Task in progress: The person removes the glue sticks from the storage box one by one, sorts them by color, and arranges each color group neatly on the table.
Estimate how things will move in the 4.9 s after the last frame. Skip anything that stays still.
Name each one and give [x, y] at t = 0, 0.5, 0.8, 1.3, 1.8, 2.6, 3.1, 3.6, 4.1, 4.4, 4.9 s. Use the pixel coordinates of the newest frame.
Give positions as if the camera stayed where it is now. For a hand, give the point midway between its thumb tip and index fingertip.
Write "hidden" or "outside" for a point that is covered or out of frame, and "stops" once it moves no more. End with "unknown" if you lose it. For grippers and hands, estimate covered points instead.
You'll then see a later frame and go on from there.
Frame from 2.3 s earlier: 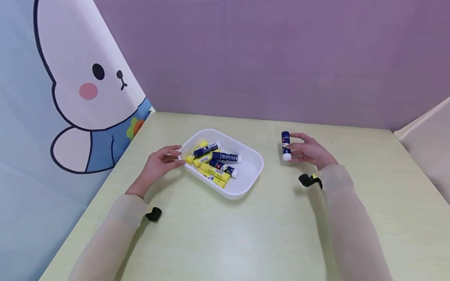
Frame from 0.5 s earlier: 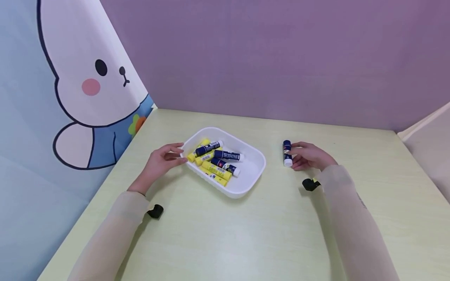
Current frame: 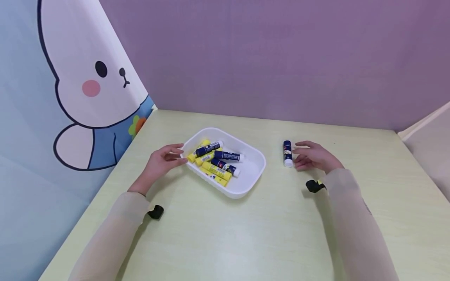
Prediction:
right hand: [293, 148] [294, 143] [289, 140] [278, 137] [265, 139] [240, 145] [230, 149] [226, 152] [225, 154] [223, 155] [220, 157]

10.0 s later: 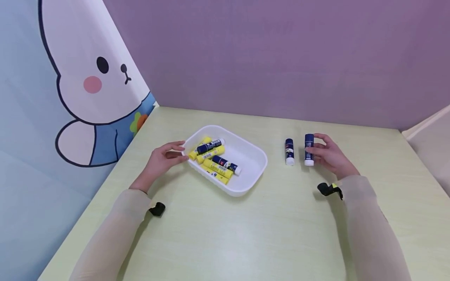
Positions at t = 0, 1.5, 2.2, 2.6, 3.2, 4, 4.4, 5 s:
right hand: [309, 142] [300, 146] [304, 143] [306, 140] [298, 136] [272, 137] [259, 143] [242, 149]

